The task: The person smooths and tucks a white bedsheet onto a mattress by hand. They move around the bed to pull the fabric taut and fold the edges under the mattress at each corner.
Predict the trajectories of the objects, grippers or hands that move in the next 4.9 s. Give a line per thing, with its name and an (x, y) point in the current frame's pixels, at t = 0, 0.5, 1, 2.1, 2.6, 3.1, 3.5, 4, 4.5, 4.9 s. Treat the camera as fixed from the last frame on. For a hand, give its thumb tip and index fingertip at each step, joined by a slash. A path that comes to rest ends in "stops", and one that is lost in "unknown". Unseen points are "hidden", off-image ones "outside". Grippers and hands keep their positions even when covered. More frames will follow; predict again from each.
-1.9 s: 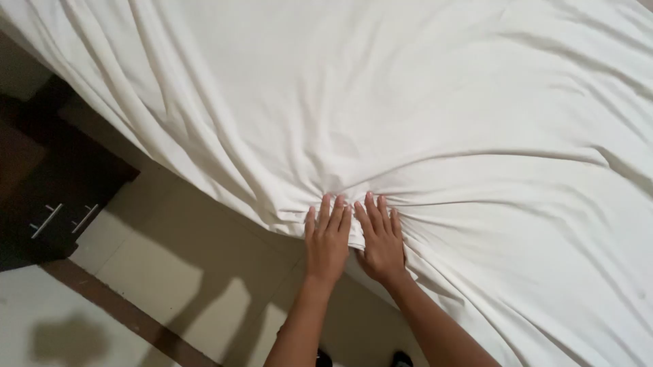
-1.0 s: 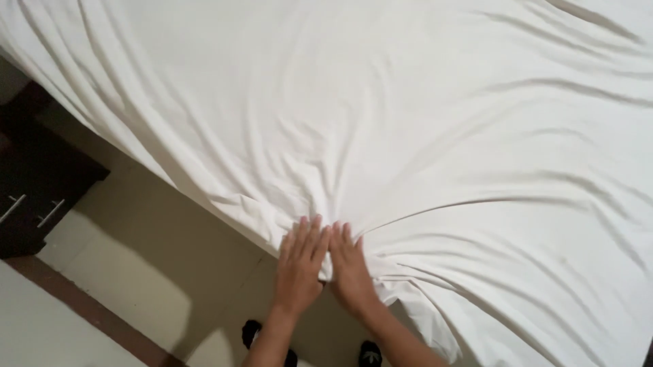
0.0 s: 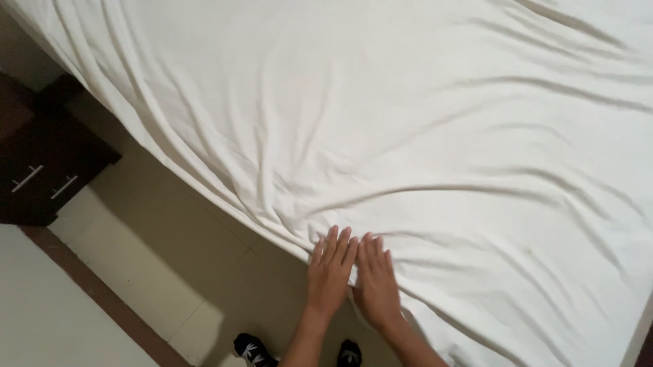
white bedsheet: (388, 122) (392, 117) (391, 125) (395, 131) (406, 141) (443, 139) (455, 132) (484, 142) (520, 105) (359, 17)
left hand: (346, 262)/(354, 236) (335, 257)/(346, 231) (335, 254)/(346, 232) (381, 308)/(384, 258) (372, 279)/(380, 258) (390, 267)/(396, 247) (445, 310)/(451, 276) (483, 298)/(482, 290) (500, 340)/(492, 333) outside
right hand: (352, 283)/(361, 241) (347, 291)/(370, 240) (357, 284)/(368, 239) (396, 299)/(416, 257) (401, 302)/(408, 264) (429, 279)/(418, 256) (456, 309)/(461, 266) (503, 310)/(495, 290) (558, 359)/(550, 328) outside

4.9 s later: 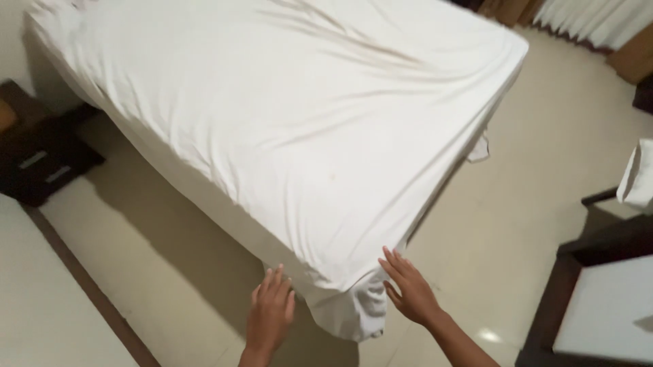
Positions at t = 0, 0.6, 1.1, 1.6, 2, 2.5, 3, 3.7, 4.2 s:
left hand: (291, 294)/(287, 281) (210, 315)/(198, 275) (184, 337)/(166, 294) (260, 259)/(256, 211) (421, 173)/(420, 131) (575, 118)/(577, 83) (595, 80)/(599, 46) (583, 13)/outside outside
right hand: (384, 283)/(379, 258) (452, 260)/(446, 215) (496, 261)/(494, 207) (584, 249)/(600, 198) outside outside outside outside outside

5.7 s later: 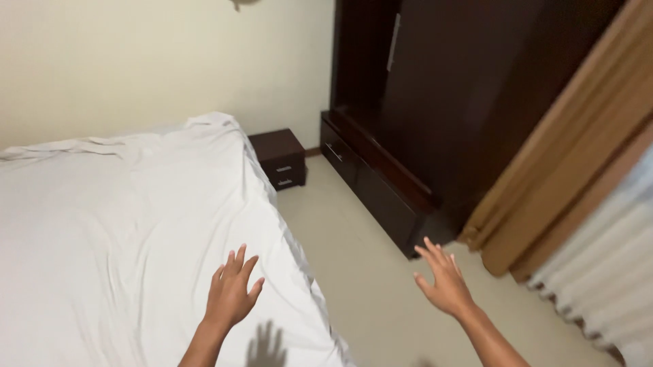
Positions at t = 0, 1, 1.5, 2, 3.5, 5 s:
left hand: (261, 281)/(256, 256) (266, 216)/(250, 205) (246, 183)/(230, 175) (234, 162)/(218, 157) (170, 148)/(153, 149) (153, 190)/(135, 200)
right hand: (416, 274)/(417, 247) (370, 169)/(363, 152) (334, 137)/(328, 123) (299, 117)/(291, 106) (188, 103)/(175, 98) (137, 187)/(117, 190)

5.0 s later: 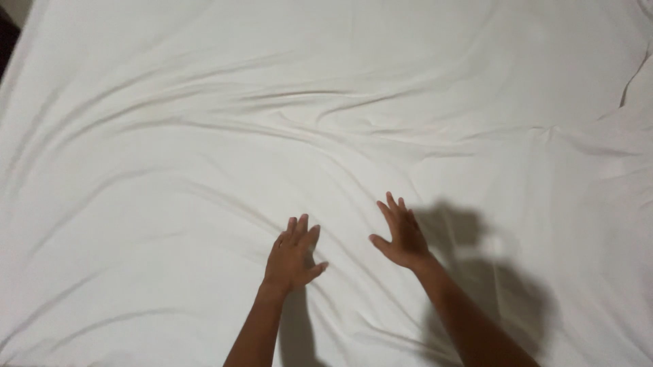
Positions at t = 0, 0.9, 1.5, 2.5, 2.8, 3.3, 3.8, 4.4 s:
white bedsheet: (326, 133) (340, 150) (335, 191) (335, 202) (327, 209) (321, 201) (334, 180) (333, 176)
left hand: (324, 266)/(315, 226) (324, 247)/(328, 238) (320, 291)/(315, 262) (319, 293)/(313, 266) (320, 297)/(312, 271) (309, 301)/(303, 279) (312, 303)/(301, 278) (300, 301)/(293, 284)
right hand: (372, 238)/(380, 202) (373, 233)/(370, 212) (356, 284)/(372, 244) (354, 299)/(364, 270) (355, 298)/(363, 272) (342, 303)/(350, 279) (336, 300)/(351, 274) (332, 300)/(347, 277)

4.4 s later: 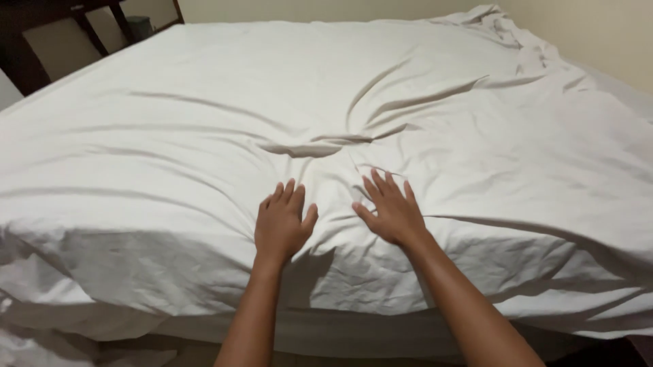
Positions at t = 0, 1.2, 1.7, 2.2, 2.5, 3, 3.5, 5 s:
white bedsheet: (326, 148) (298, 158) (321, 157) (336, 159) (335, 157) (338, 159) (336, 152) (315, 156)
left hand: (313, 207)/(300, 185) (302, 268)/(305, 247) (335, 263)/(319, 229) (331, 258)/(324, 221) (326, 258)/(322, 220) (334, 259)/(324, 219) (367, 294)/(364, 225) (346, 275)/(343, 232)
right hand: (356, 206)/(366, 178) (348, 252)/(355, 198) (354, 253)/(358, 207) (423, 242)/(415, 221) (405, 275)/(409, 231) (408, 269)/(399, 216) (406, 260)/(386, 210) (369, 240)/(340, 204)

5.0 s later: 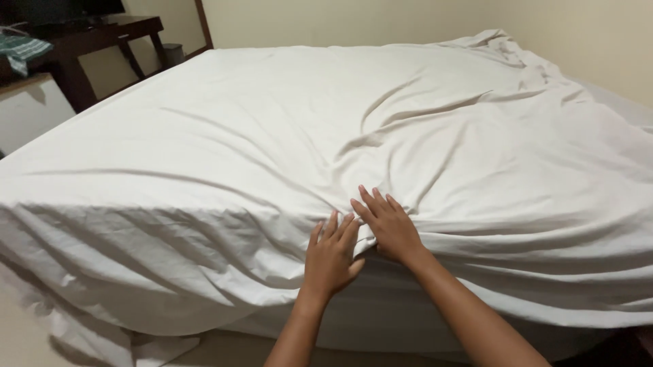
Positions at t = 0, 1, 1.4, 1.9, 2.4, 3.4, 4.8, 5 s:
white bedsheet: (332, 158) (323, 159) (322, 158) (324, 157) (347, 156) (349, 159) (355, 162) (359, 158)
left hand: (360, 260)/(357, 221) (311, 269)/(315, 241) (317, 284)/(318, 247) (366, 273)/(352, 218) (337, 235)/(343, 210) (337, 244)/(338, 216) (370, 261)/(378, 245) (373, 273)/(379, 253)
right hand: (379, 232)/(353, 199) (372, 247)/(350, 204) (372, 235)/(346, 209) (374, 256)/(348, 207) (425, 257)/(411, 206) (411, 269)/(395, 222) (442, 272)/(417, 236) (437, 295)/(414, 261)

